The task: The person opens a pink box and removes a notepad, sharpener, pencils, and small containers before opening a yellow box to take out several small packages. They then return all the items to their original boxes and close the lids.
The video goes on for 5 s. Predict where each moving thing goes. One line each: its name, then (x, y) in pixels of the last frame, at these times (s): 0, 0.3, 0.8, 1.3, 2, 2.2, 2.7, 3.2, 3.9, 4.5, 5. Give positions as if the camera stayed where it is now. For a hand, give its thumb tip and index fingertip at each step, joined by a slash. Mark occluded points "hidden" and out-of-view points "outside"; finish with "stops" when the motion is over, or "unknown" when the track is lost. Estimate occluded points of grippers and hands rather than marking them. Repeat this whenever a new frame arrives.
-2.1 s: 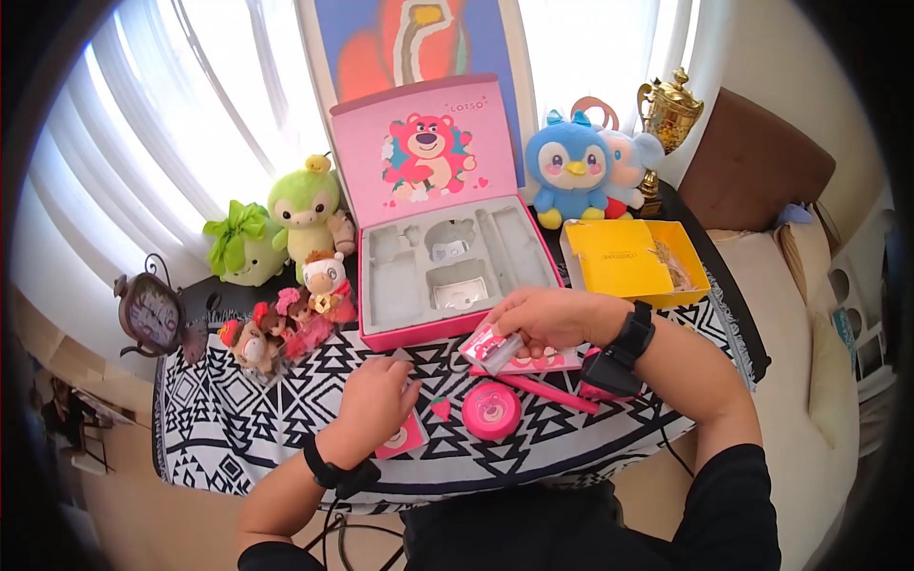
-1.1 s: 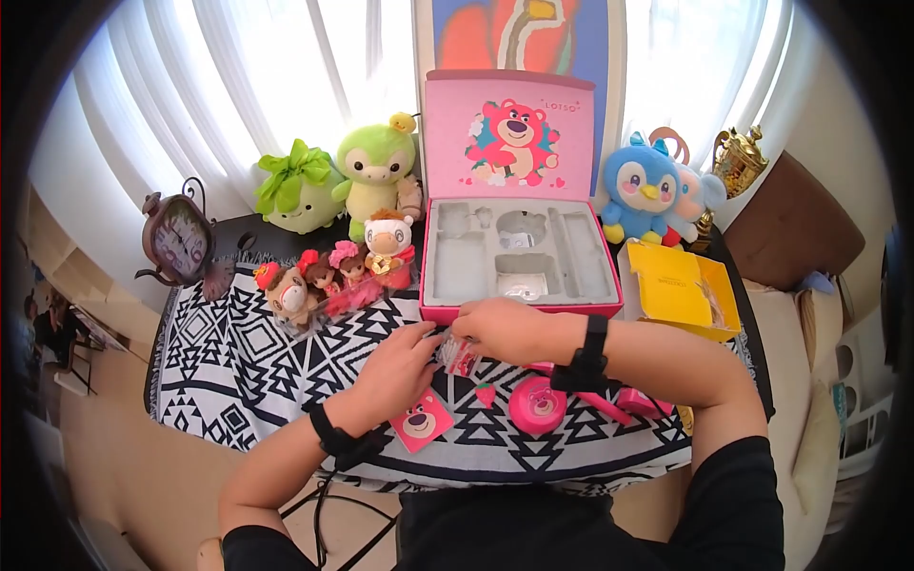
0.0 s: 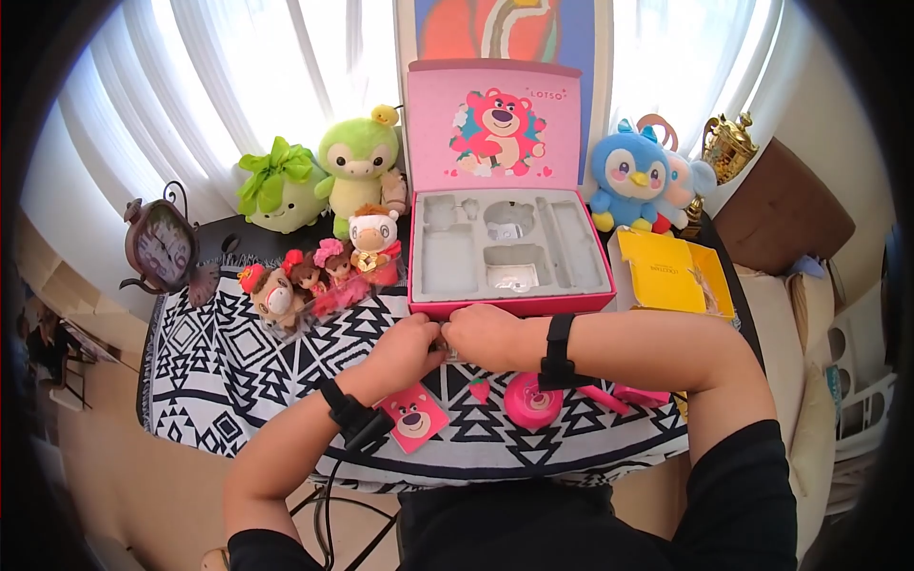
doll in pink dress: (340, 274) (340, 274) (340, 274) (340, 274) (340, 274) (340, 274) (340, 274) (340, 274) (339, 277) (307, 253) (339, 360)
white cow plush in red outfit: (374, 246) (374, 246) (374, 246) (374, 246) (374, 246) (374, 246) (374, 246) (374, 246) (366, 242) (358, 207) (372, 336)
left hand: (440, 358)/(438, 343) (442, 358)/(435, 346) (442, 356)/(434, 348) (439, 357)/(434, 352) (434, 389)/(433, 379) (424, 386)/(423, 373) (420, 396)/(422, 375) (388, 345)/(389, 332) (346, 267)/(335, 252) (300, 244)/(281, 200) (335, 352)/(325, 324)
right hand: (466, 349)/(464, 346) (462, 353)/(462, 349) (462, 354)/(461, 349) (457, 352)/(456, 345) (461, 383)/(455, 375) (471, 372)/(463, 365) (515, 363)/(506, 352) (468, 327)/(462, 303) (372, 249)/(371, 214) (359, 213)/(372, 155) (363, 335)/(367, 304)

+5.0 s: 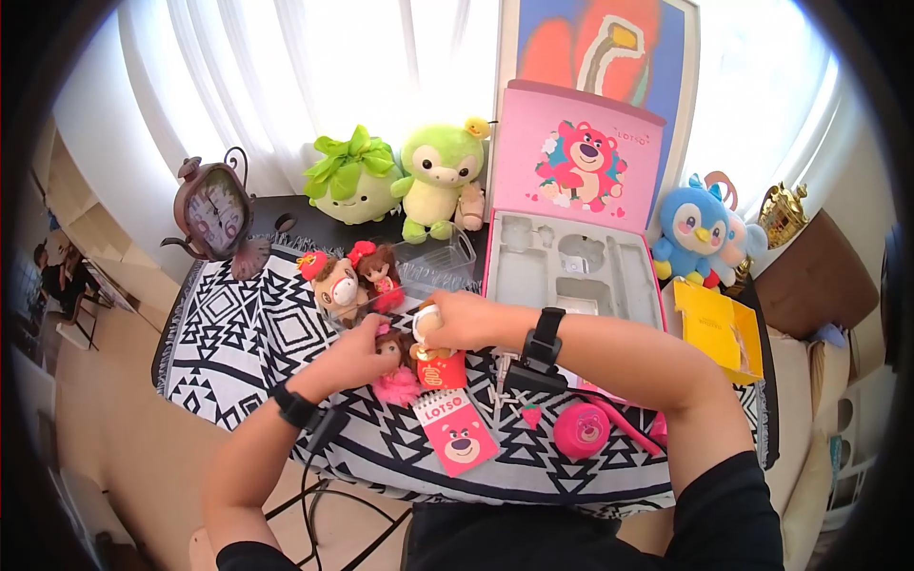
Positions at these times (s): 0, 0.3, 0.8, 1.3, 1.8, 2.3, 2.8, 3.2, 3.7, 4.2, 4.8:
doll in pink dress: (393, 364) (385, 358) (384, 347) stops
white cow plush in red outfit: (436, 347) (453, 329) stops
doll in red dress: (380, 277) (380, 277) (363, 281) (369, 234) (417, 410) (420, 378) (427, 365) stops
tan horse plush with red hat: (336, 287) (336, 287) (338, 278) (321, 249) (328, 383) (345, 362) stops
pink pencil sharpener: (661, 428) (661, 428) (661, 428) (661, 428) (661, 428) (661, 428) (661, 428) (675, 423) (684, 400) (588, 288) (589, 300)
left hand: (395, 356)/(384, 325) (380, 339)/(365, 308) (358, 298)/(343, 264) (333, 257)/(313, 222) (326, 368)/(317, 346) (345, 343)/(315, 319) (516, 455)/(513, 427) (596, 457)/(603, 407) (602, 448)/(601, 398) (582, 328)/(582, 283) (575, 364)/(577, 338)
right hand: (428, 344)/(432, 314) (430, 315)/(432, 287) (379, 281)/(370, 257) (378, 235)/(380, 196) (427, 420)/(394, 396) (446, 375)/(426, 357) (662, 442)/(665, 410) (675, 451)/(691, 402) (685, 429)/(696, 375) (592, 319)/(585, 267) (600, 397)/(592, 353)

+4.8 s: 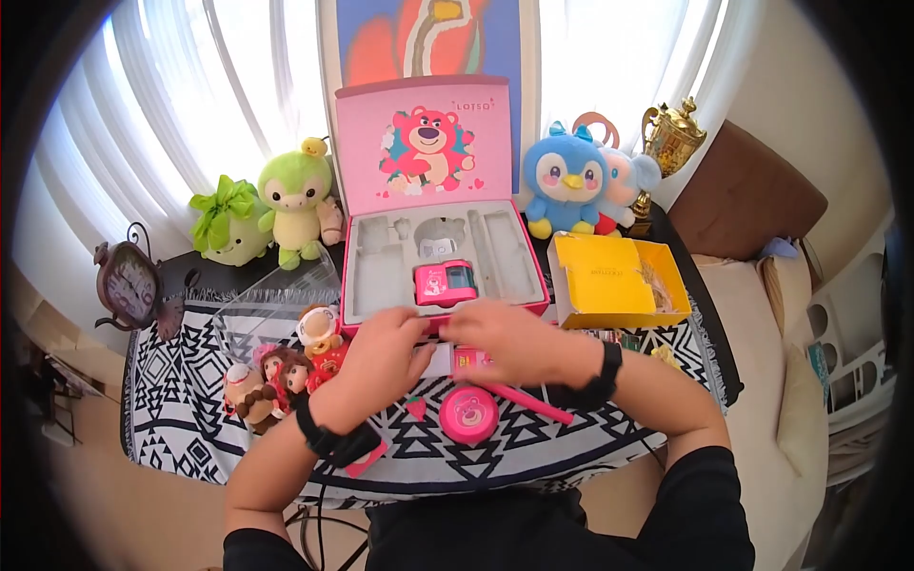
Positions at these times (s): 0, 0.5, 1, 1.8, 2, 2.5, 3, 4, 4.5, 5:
round pink mini desk vacuum: (468, 414) (465, 395) (436, 237) stops
pink electric eraser pen: (526, 401) (526, 401) (526, 401) (513, 396) (541, 402) (485, 241) (479, 249) (469, 256) stops
strawberry eraser: (416, 408) (416, 408) (416, 408) (416, 408) (416, 408) (416, 408) (416, 408) (409, 260) (399, 225) (400, 228)
left hand: (430, 352)/(427, 325) (444, 396)/(447, 356) (422, 254)/(422, 230) (457, 385)/(466, 368) (452, 380)/(462, 360) (435, 335)/(437, 292) (420, 329)/(429, 305) (376, 340)/(378, 317) (374, 340)/(378, 312) (362, 377)/(372, 362)
right hand: (463, 379)/(445, 337) (478, 418)/(448, 361) (433, 251)/(438, 219) (543, 425)/(554, 412) (572, 420)/(575, 407) (497, 257)/(496, 245) (480, 280)/(487, 273) (430, 270)/(429, 268) (411, 231)/(414, 228) (404, 303)/(405, 299)

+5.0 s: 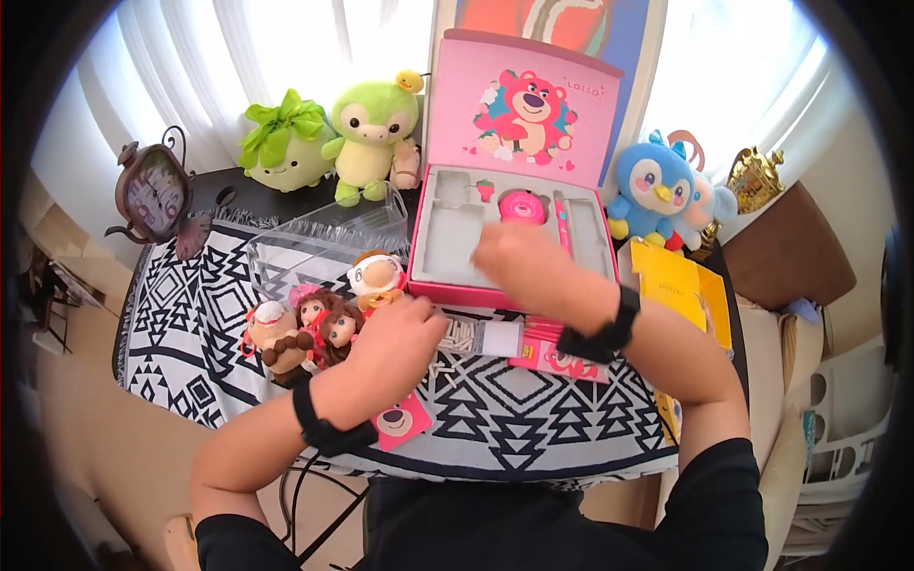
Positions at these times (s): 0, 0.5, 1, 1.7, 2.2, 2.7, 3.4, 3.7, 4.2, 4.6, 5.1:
left hand: (424, 343)/(439, 329) (422, 383)/(423, 377) (424, 372)/(433, 359) (427, 348)/(424, 338) (423, 345)/(423, 335) (422, 370)/(419, 363) (446, 321)/(447, 318) (450, 325)/(450, 320) (414, 383)/(414, 377) (435, 355)/(433, 347) (437, 343)/(433, 337)
right hand: (488, 272)/(488, 268) (468, 378)/(466, 373) (474, 353)/(475, 351) (446, 326)/(450, 320) (453, 324)/(456, 321) (461, 374)/(456, 370) (467, 326)/(473, 322) (460, 328)/(464, 328) (454, 388)/(460, 384) (479, 334)/(479, 328) (468, 337)/(476, 335)

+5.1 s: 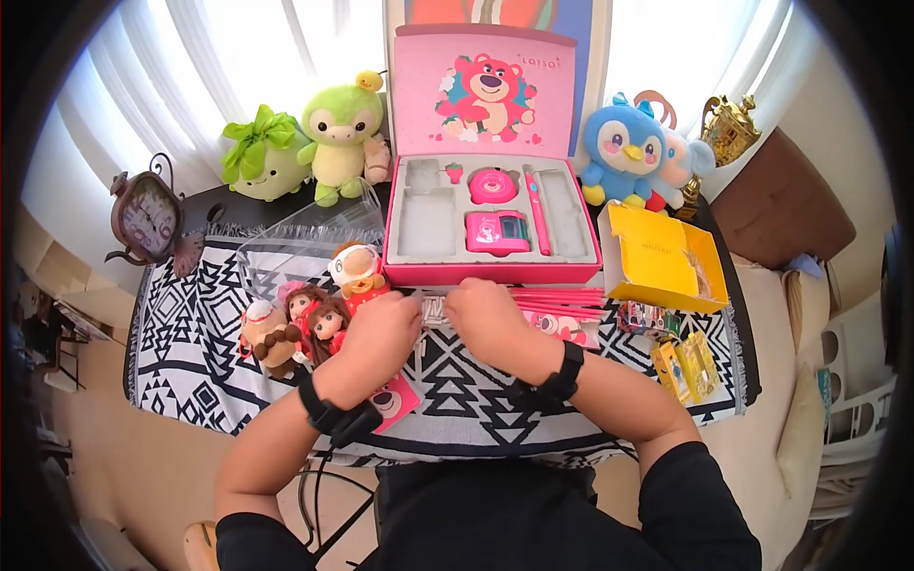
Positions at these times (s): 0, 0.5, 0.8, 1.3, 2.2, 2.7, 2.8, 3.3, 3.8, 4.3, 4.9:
small clear eraser refill case: (436, 308) (436, 308) (436, 308) (436, 308) (436, 308) (436, 308) (450, 311) (458, 316) (438, 314) (457, 307) (496, 263)
left hand: (416, 322)/(413, 317) (406, 352)/(404, 349) (414, 335)/(408, 337) (415, 329)/(408, 333) (429, 313)/(428, 302) (424, 345)/(418, 341) (428, 341)/(422, 336) (424, 327)/(425, 308) (415, 312)/(411, 300) (435, 311)/(434, 315) (454, 334)/(456, 303)
right hand: (447, 314)/(457, 312) (440, 360)/(436, 354) (457, 342)/(456, 338) (472, 322)/(471, 316) (491, 324)/(487, 311) (496, 324)/(492, 310) (495, 326)/(493, 311) (493, 336)/(485, 299) (440, 327)/(444, 301) (448, 303)/(441, 285) (497, 249)/(486, 231)

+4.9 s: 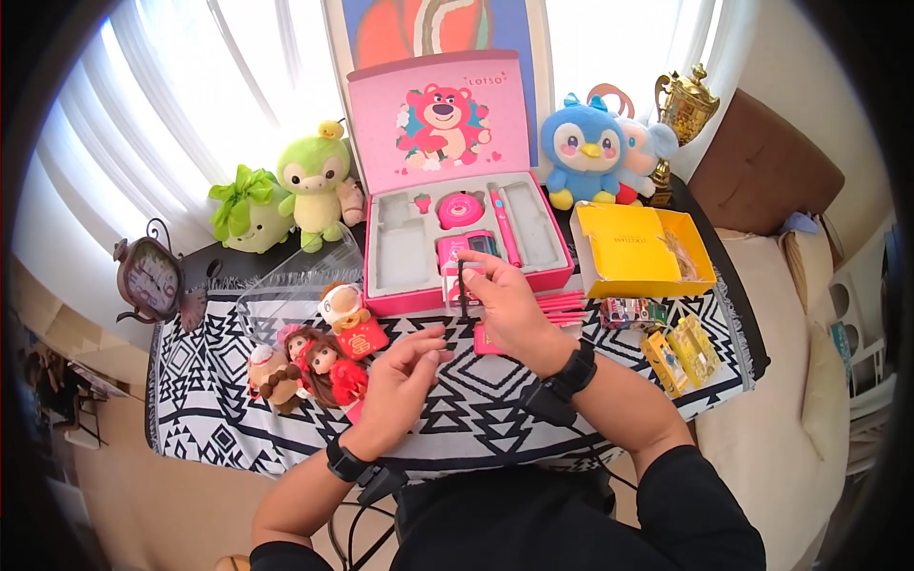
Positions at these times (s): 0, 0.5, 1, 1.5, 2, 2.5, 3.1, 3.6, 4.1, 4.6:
small clear eraser refill case: (460, 284) (429, 299) (372, 233) (389, 215) (394, 207) stops
pink Lotso pencil carton: (493, 341) (493, 341) (493, 341) (493, 341) (493, 341) (520, 367) (482, 371) (488, 365) (477, 363) (469, 363)
pink pencil: hidden hidden hidden hidden hidden (534, 327) (540, 315) (560, 363) hidden hidden
left hand: (433, 355)/(432, 326) (423, 291)/(423, 289) (362, 227)/(380, 237) (396, 309)/(398, 295) (440, 347)/(444, 321) (474, 394)/(476, 364) (445, 401)/(447, 363) (451, 395)/(449, 357) (440, 394)/(437, 356) (434, 391)/(428, 355)
right hand: (462, 271)/(451, 255) (425, 317)/(438, 274) (393, 256)/(369, 240) (402, 215)/(402, 216) (532, 315)/(529, 298) (567, 350)/(562, 335) (589, 327)/(585, 322) (578, 368)/(569, 357) (552, 344)/(555, 343) (580, 323)/(579, 313)

